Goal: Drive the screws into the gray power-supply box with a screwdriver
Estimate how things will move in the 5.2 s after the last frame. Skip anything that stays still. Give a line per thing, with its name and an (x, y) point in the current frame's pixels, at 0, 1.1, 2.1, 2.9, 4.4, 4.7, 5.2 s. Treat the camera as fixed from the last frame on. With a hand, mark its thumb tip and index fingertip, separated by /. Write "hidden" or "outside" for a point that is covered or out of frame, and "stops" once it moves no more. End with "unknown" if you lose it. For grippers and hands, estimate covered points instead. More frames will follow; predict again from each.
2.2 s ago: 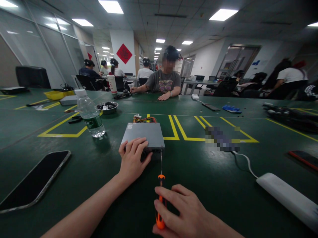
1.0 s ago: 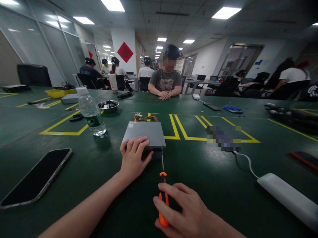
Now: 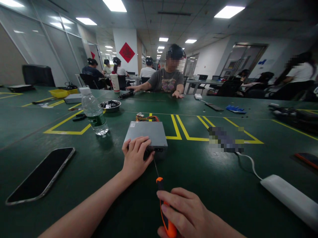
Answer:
right hand: (164, 228)/(163, 210) (159, 215)/(156, 204) (161, 225)/(153, 200) (158, 226)/(159, 203) (158, 228)/(157, 200) (157, 225)/(157, 201) (155, 223)/(155, 203)

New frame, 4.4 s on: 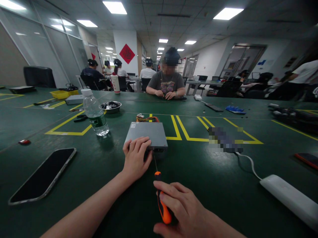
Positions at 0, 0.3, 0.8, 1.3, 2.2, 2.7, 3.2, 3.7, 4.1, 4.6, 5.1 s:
right hand: (158, 226)/(158, 199) (158, 224)/(157, 200) (155, 221)/(156, 202) (156, 226)/(159, 201) (155, 228)/(153, 203) (153, 231)/(154, 206) (152, 228)/(154, 207) (154, 229)/(154, 202) (152, 227)/(152, 206) (152, 227)/(154, 206) (152, 230)/(155, 206)

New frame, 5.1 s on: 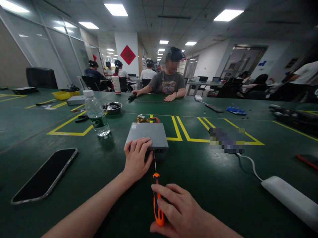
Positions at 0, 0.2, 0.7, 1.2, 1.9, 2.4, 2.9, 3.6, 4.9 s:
orange and black screwdriver: (157, 186) (156, 186) (157, 185) (157, 186) (177, 185) (174, 183) (171, 184) (169, 184) (168, 185)
right hand: (153, 231)/(156, 207) (151, 228)/(148, 202) (152, 226)/(148, 201) (153, 227)/(151, 202) (179, 223)/(174, 202) (178, 215)/(172, 197) (174, 222)/(171, 205) (170, 226)/(166, 201) (166, 226)/(169, 207)

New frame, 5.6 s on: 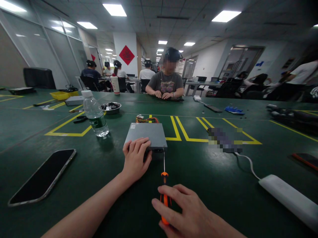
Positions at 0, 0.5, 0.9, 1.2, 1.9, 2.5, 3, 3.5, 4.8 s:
right hand: (162, 221)/(155, 203) (164, 223)/(157, 202) (166, 223)/(159, 201) (165, 227)/(167, 198) (162, 222)/(157, 198) (163, 229)/(165, 201) (162, 232)/(165, 200) (162, 228)/(161, 199) (169, 219)/(168, 201)

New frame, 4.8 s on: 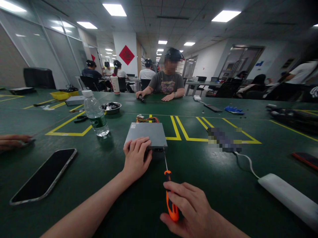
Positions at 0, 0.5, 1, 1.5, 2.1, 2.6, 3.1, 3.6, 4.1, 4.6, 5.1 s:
orange and black screwdriver: (169, 183) (161, 186) (159, 184) (157, 183) (154, 186) (156, 184) (155, 185) (154, 185) (155, 185) stops
right hand: (169, 217)/(169, 199) (160, 225)/(159, 205) (158, 223)/(158, 204) (161, 227)/(151, 201) (151, 225)/(147, 208) (157, 221)/(150, 204) (154, 226)/(149, 206) (150, 224)/(149, 208) (153, 222)/(153, 207) (151, 223)/(154, 206) (148, 229)/(153, 202)

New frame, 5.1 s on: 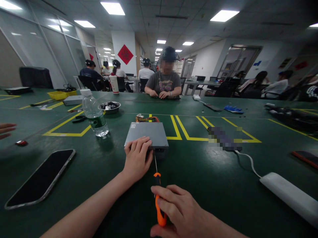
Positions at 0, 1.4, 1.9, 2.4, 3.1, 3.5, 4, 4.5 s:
right hand: (151, 232)/(155, 204) (157, 230)/(154, 202) (158, 228)/(152, 201) (157, 224)/(148, 203) (159, 226)/(158, 203) (155, 224)/(154, 204) (156, 225)/(155, 203) (157, 222)/(156, 204)

